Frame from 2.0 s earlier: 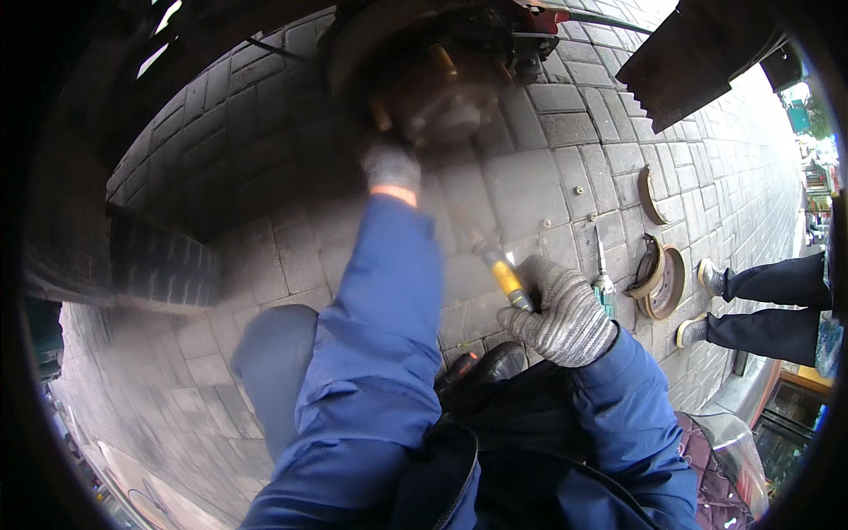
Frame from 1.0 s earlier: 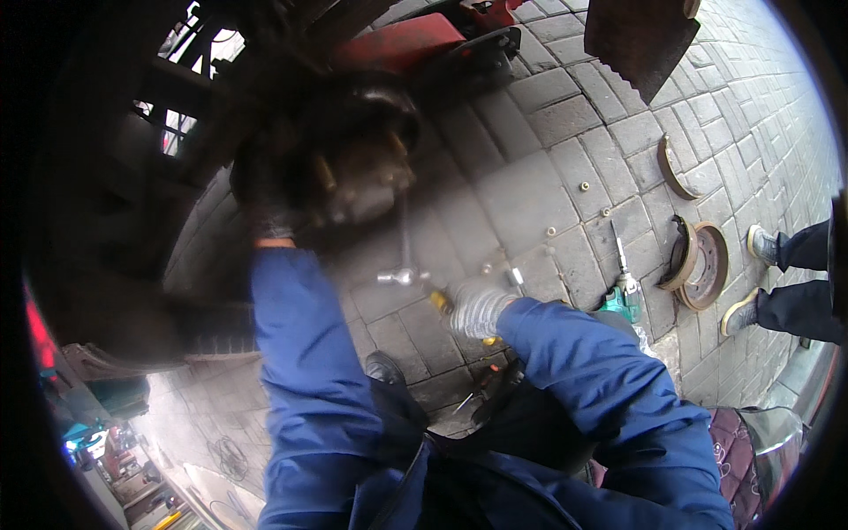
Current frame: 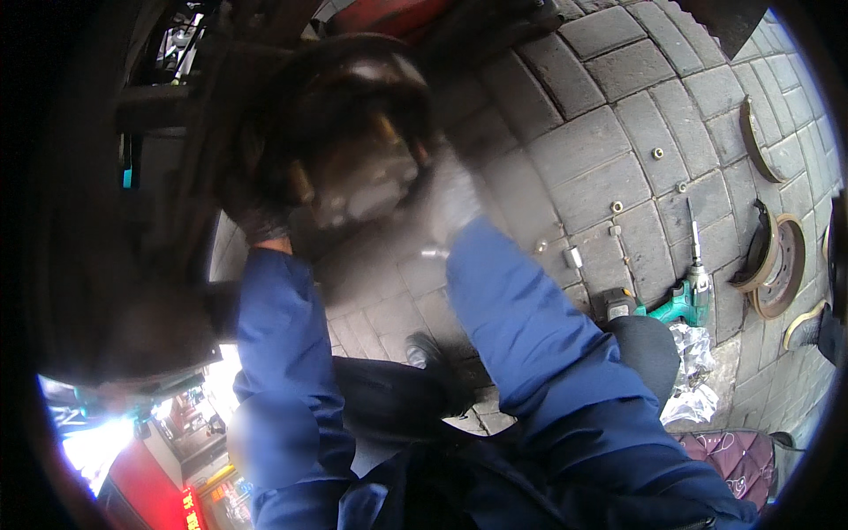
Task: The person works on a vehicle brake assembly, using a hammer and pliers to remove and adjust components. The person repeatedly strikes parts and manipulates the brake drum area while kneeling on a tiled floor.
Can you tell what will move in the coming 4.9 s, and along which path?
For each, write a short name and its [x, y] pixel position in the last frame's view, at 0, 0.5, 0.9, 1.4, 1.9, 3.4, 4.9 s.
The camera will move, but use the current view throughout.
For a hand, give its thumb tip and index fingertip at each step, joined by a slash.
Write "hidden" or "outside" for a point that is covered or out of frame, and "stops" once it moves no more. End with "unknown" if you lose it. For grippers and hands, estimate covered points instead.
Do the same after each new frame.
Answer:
left hand: [222, 158]/[233, 136] [281, 138]/[270, 119] [322, 201]/[382, 170] [332, 190]/[363, 186] [402, 232]/[345, 193] [367, 198]/[376, 190] [278, 109]/[263, 75]
right hand: [416, 151]/[414, 150] [419, 123]/[418, 149] [420, 84]/[443, 86] [456, 90]/[448, 104] [485, 102]/[448, 111] [466, 91]/[461, 99] [650, 367]/[662, 354]

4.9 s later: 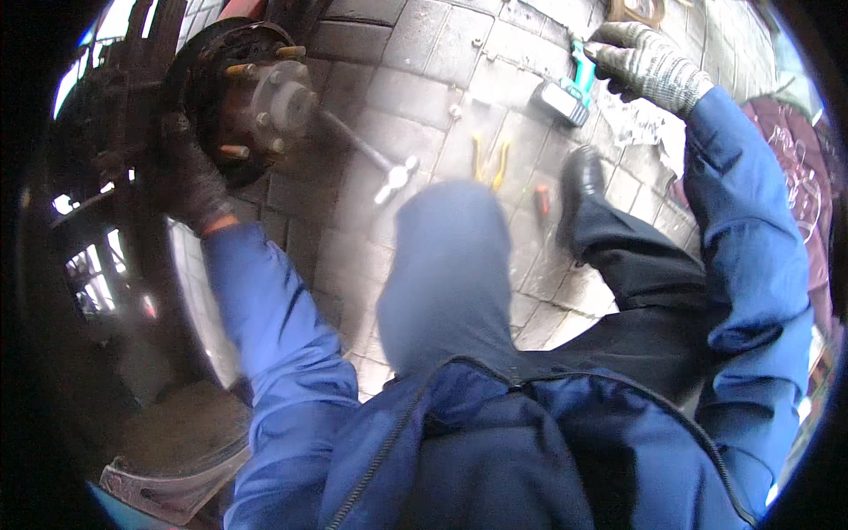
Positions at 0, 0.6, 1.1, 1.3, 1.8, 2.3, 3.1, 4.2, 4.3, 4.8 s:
yellow-handled pliers: [489, 170] [489, 170] [485, 184] [485, 181] [470, 185] [348, 185] [318, 164] [323, 165] stops
left hand: [179, 117]/[155, 124] [155, 152]/[136, 124] [150, 139]/[132, 136] [159, 130]/[136, 129] [160, 129]/[131, 128] [169, 145]/[134, 137] [165, 131]/[132, 130] [177, 96]/[144, 102] [180, 95]/[145, 101] [173, 96]/[145, 99]
right hand: [587, 48]/[590, 49] [508, 157]/[512, 162] [494, 177]/[479, 148] [501, 185]/[486, 160] [470, 201]/[468, 187] [349, 231]/[333, 201] [316, 207]/[307, 186] [325, 196]/[312, 184] [325, 190]/[306, 173] [324, 193]/[318, 182]

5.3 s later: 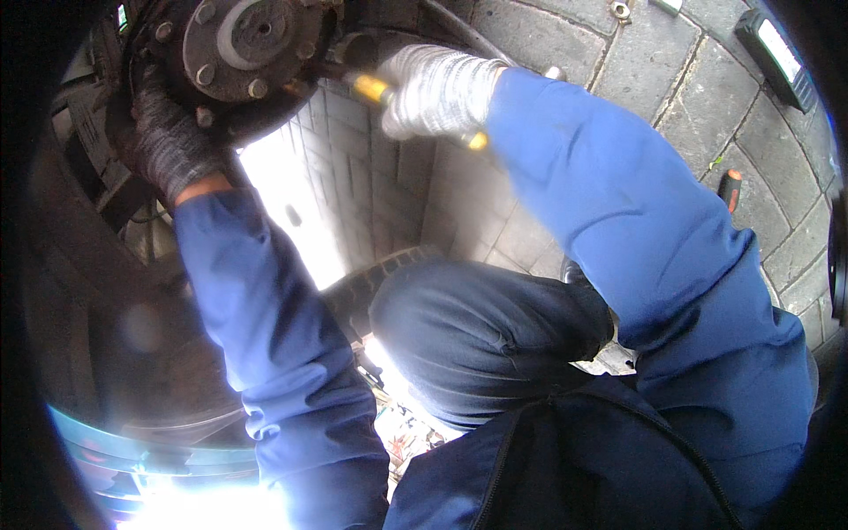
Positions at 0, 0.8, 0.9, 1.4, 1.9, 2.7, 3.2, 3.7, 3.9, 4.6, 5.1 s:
yellow-handled pliers: [372, 89] [383, 87] [384, 85] [386, 83] [354, 87] [360, 83] [385, 86] [353, 83] [372, 86] [355, 85] [385, 95]
right hand: [398, 126]/[394, 102] [401, 117]/[394, 93] [396, 120]/[392, 95] [401, 112]/[397, 92] [360, 127]/[380, 108] [365, 123]/[391, 114] [389, 119]/[394, 97] [358, 126]/[382, 107] [386, 119]/[390, 95] [364, 126]/[381, 103] [394, 126]/[397, 98]

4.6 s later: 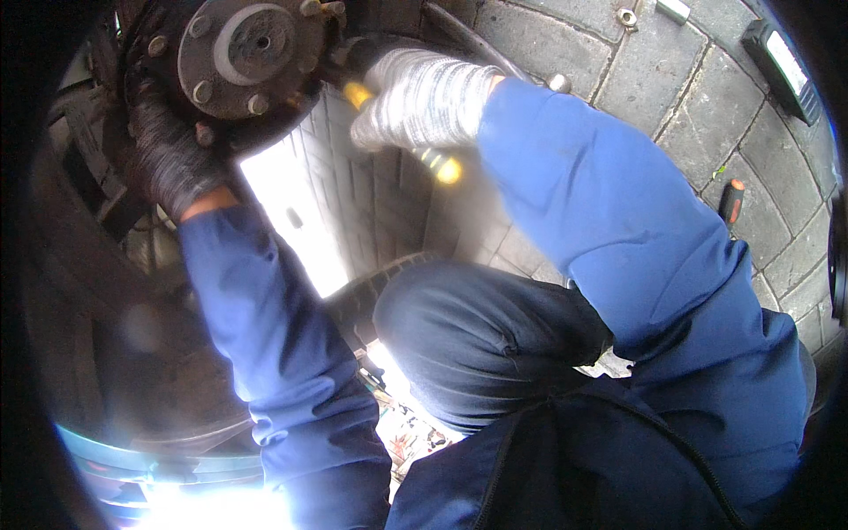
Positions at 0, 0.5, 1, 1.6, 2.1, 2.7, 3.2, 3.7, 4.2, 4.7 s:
yellow-handled pliers: [358, 95] [388, 104] [389, 105] [465, 113] outside hidden outside [120, 105] [456, 100] [611, 163]
left hand: [153, 80]/[141, 82] [142, 84]/[137, 82] [153, 77]/[131, 94] [134, 128]/[151, 99] [165, 104]/[165, 106] [181, 96]/[185, 96] [211, 76]/[186, 85] [191, 83]/[175, 99] [232, 60]/[191, 65] [266, 95]/[215, 93]
right hand: [368, 139]/[384, 114] [398, 137]/[400, 107] [396, 137]/[403, 97] [467, 144]/[474, 123] outside outside outside [136, 163]/[155, 72] [458, 199]/[442, 107] [602, 209]/[605, 172]

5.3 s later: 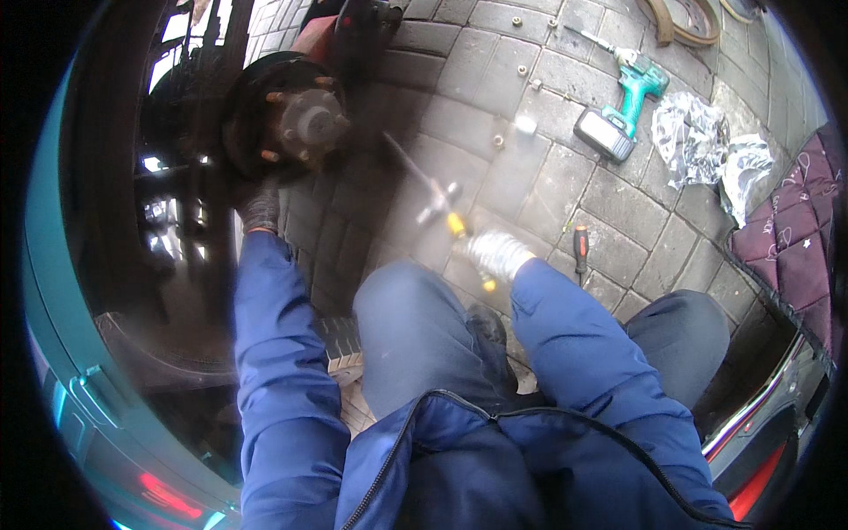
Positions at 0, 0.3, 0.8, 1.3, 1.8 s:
yellow-handled pliers: [456, 225] [447, 221] [415, 180] [371, 125] [389, 156]
left hand: [272, 161]/[244, 147] [236, 161]/[223, 145] [252, 93]/[218, 88] [250, 93]/[221, 89] [237, 94]/[218, 99]
right hand: [457, 249]/[465, 237] [442, 251]/[446, 233] [419, 215]/[424, 197] [371, 152]/[376, 152] [388, 182]/[388, 170]

